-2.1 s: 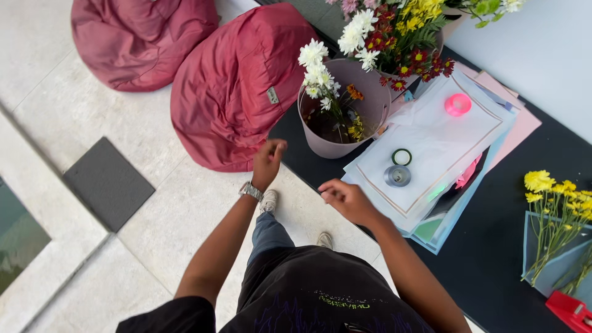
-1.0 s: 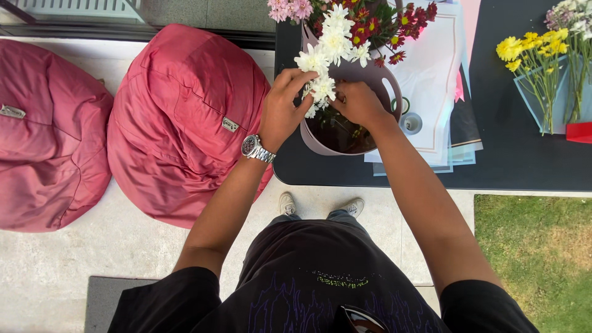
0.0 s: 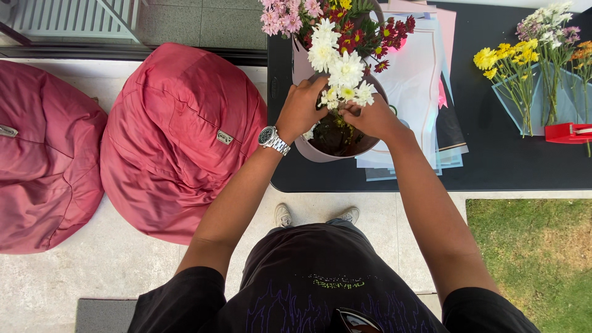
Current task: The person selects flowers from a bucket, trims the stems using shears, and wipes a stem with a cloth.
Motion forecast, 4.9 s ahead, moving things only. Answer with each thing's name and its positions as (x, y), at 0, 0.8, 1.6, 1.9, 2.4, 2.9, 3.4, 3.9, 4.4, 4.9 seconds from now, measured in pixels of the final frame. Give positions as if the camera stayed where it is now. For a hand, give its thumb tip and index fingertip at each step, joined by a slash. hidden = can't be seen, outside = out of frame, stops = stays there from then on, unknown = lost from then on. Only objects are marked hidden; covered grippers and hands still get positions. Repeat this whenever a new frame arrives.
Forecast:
white chrysanthemum stem with green-centred blooms: (349, 96) (340, 120) (366, 95) (373, 74) (370, 64) (373, 54) (373, 51) (376, 50) (366, 47) (360, 43)
left hand: (327, 106)/(328, 77) (331, 93)/(331, 80) (316, 123)/(326, 126) (361, 116)/(363, 95) (356, 91)/(357, 88) (352, 83)/(352, 82) (352, 81)/(355, 76) (357, 81)/(357, 75) (353, 81)/(356, 69) (351, 88)/(351, 78)
right hand: (341, 111)/(350, 116) (343, 132)/(365, 135) (366, 106)/(382, 114) (371, 86)/(374, 82) (388, 100)/(369, 86) (353, 112)/(369, 87) (349, 115)/(360, 85) (345, 112)/(357, 90) (341, 113)/(341, 105) (344, 111)/(342, 105)

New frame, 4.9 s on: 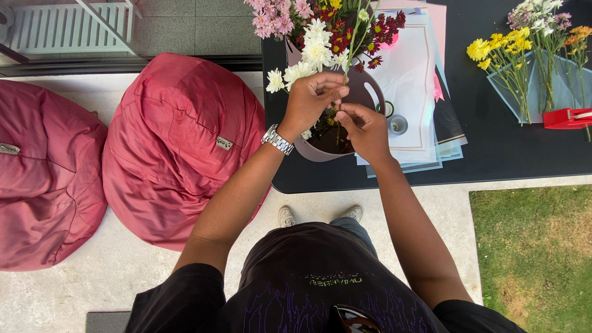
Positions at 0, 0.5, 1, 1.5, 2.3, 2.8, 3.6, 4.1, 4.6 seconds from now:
white chrysanthemum stem with green-centred blooms: (352, 44) (359, 52) (387, 61) (498, 96) outside outside outside outside outside
left hand: (346, 88)/(346, 79) (346, 86)/(345, 85) (372, 94)/(369, 93) (457, 131)/(458, 128) outside outside outside outside outside
right hand: (341, 112)/(339, 106) (352, 113)/(358, 96) (370, 121)/(384, 99) (428, 175)/(446, 144) (581, 298)/(581, 286) outside outside outside outside

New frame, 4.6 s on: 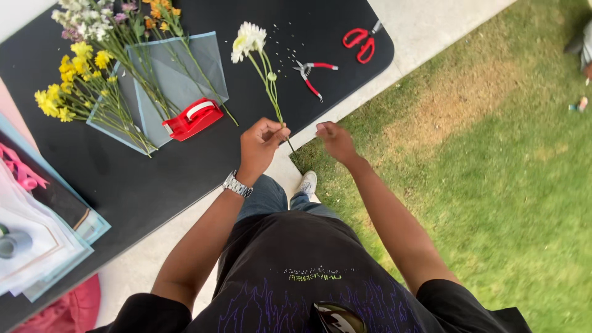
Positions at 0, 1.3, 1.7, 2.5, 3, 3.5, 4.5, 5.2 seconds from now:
white chrysanthemum stem with green-centred blooms: (265, 79) (190, 29) (191, 24) (196, 23) (198, 32) (199, 32) (201, 28) (187, 25)
small red-handled pruning shears: (312, 74) (313, 80) (300, 85) (296, 77) (295, 81) (296, 80) (300, 87) (304, 85)
left hand: (288, 128)/(282, 126) (226, 44)/(225, 48) (225, 36)/(224, 40) (227, 35)/(226, 38) (228, 43)/(227, 46) (229, 43)/(228, 46) (233, 42)/(232, 45) (228, 46)/(226, 48)
right hand: (317, 125)/(316, 128) (314, 82)/(312, 88) (300, 104)/(290, 95) (295, 96)/(290, 90) (294, 99)/(290, 92) (294, 98)/(291, 91) (300, 100)/(300, 98) (296, 95)/(314, 74)

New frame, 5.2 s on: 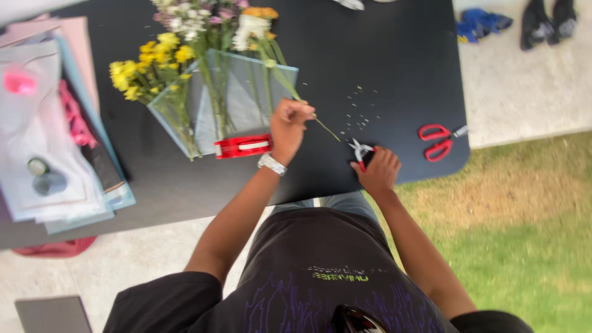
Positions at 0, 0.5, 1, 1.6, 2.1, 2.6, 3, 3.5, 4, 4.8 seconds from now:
white chrysanthemum stem with green-centred blooms: (278, 72) (280, 82) (271, 76) (204, 35) (210, 34) (205, 44) (210, 44) (207, 42) (211, 49) (211, 49)
small red-handled pruning shears: (363, 154) (367, 147) (375, 151) stops
left hand: (308, 105)/(305, 106) (295, 126)/(292, 126) (292, 113)/(288, 112) (220, 71)/(215, 71) (223, 70)/(220, 71) (220, 78)/(217, 79) (225, 77)/(222, 77) (221, 75)/(220, 76) (216, 77)/(209, 83) (252, 216)/(248, 211)
right hand: (351, 161)/(378, 147) (350, 159)/(377, 137) (323, 158)/(330, 142) (308, 147)/(312, 133) (303, 160)/(312, 150) (290, 159)/(298, 150) (293, 163)/(300, 154) (293, 164)/(300, 155) (297, 180)/(302, 175) (321, 216)/(329, 212)

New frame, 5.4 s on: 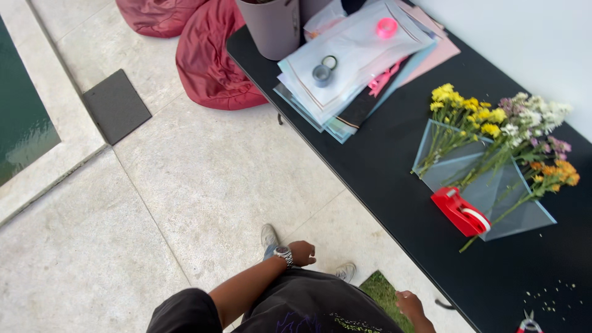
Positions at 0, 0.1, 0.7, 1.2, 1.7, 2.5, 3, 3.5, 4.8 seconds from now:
left hand: (318, 260)/(314, 255) (305, 255)/(301, 252) (216, 215)/(215, 214) (210, 134)/(211, 137) (220, 41)/(223, 39) outside outside outside outside
right hand: (395, 289)/(396, 296) (386, 280)/(385, 292) (298, 197)/(302, 199) (293, 188)/(302, 193) (226, 55)/(225, 55) outside outside outside outside

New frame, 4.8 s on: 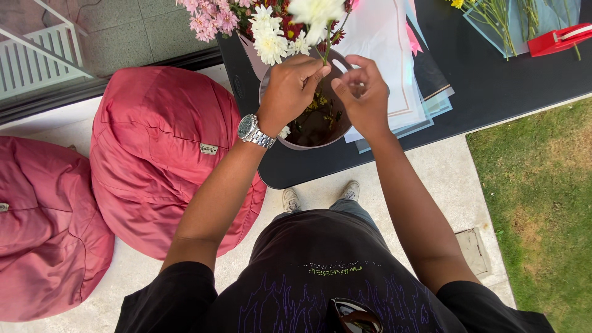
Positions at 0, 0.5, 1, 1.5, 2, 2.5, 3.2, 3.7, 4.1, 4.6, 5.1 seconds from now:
white chrysanthemum stem with large blooms: (324, 39) (335, 22) (440, 9) outside outside outside outside outside outside outside outside
left hand: (327, 67)/(325, 71) (333, 66)/(334, 71) (408, 61)/(411, 56) outside outside outside outside outside outside outside outside
right hand: (335, 80)/(347, 59) (362, 79)/(334, 70) (386, 117)/(410, 81) outside/(549, 127) outside outside outside outside outside outside outside

